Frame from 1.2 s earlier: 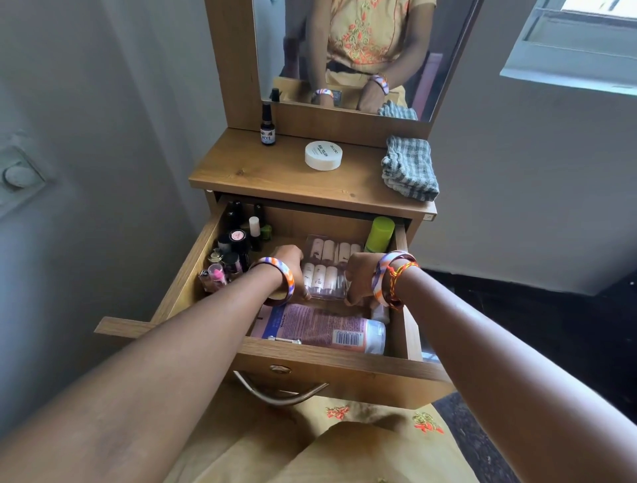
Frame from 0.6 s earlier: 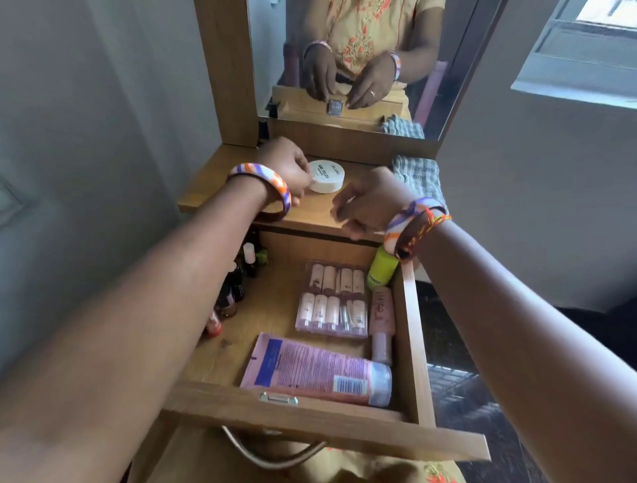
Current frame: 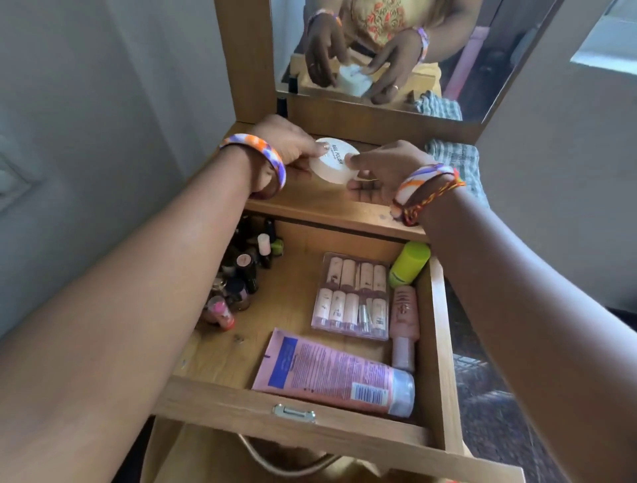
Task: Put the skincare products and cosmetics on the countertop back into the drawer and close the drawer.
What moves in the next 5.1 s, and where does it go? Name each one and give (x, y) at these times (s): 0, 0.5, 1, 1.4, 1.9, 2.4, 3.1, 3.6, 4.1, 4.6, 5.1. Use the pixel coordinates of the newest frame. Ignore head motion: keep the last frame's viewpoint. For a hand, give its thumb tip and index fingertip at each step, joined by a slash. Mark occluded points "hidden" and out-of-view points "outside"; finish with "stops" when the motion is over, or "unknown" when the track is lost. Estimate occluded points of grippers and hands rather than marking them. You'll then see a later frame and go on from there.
round white jar: (334, 160) (302, 275) (299, 266) (300, 270) (293, 276) stops
small black bottle with white label: (280, 125) (280, 125) (280, 125) (280, 125) (280, 125) (288, 124) (273, 252) (265, 303) (224, 353) (207, 350) (198, 343)
left hand: (326, 151)/(323, 156) (291, 257)/(297, 260) (305, 286)/(305, 286) (302, 286)/(297, 282) (277, 164)/(282, 173) (285, 140)/(283, 127) (235, 201)/(229, 202) (222, 236)/(215, 233) (210, 238)/(214, 232) stops
right hand: (340, 160)/(348, 167) (315, 286)/(317, 283) (311, 284)/(307, 264) (307, 287)/(303, 258) (304, 165)/(297, 158) (283, 138)/(291, 122) (281, 272)/(275, 258) (264, 314)/(263, 301) (234, 358)/(222, 337) (221, 370)/(218, 361) (219, 368)/(207, 361)

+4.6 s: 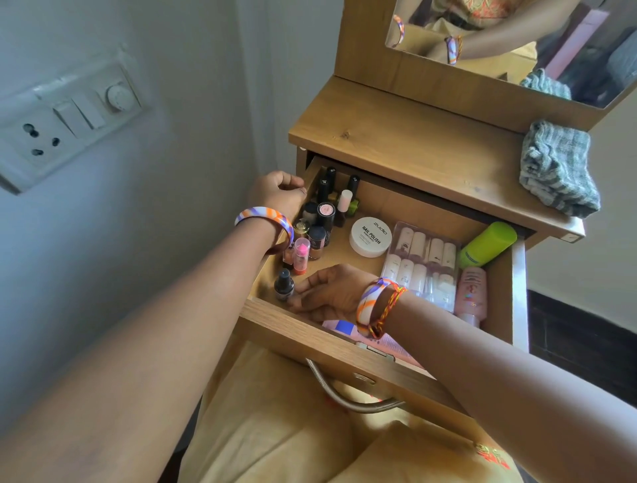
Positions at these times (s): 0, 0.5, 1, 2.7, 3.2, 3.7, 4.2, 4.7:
wooden drawer with metal handle: (378, 321) (378, 321) (378, 321) (378, 327) (380, 302) (392, 268) (404, 227) (404, 215)
left hand: (300, 186)/(301, 181) (299, 187)/(300, 181) (298, 189)/(301, 184) (374, 359)/(386, 331) (389, 311)/(421, 237) (405, 254)/(436, 142) (416, 196)/(424, 118) (387, 179)/(409, 132)
right hand: (295, 305)/(293, 296) (293, 303)/(285, 294) (298, 304)/(290, 294) (436, 368)/(428, 352) (432, 333)/(417, 305) (447, 266)/(441, 237) (453, 211)/(466, 163) (446, 220)/(461, 178)

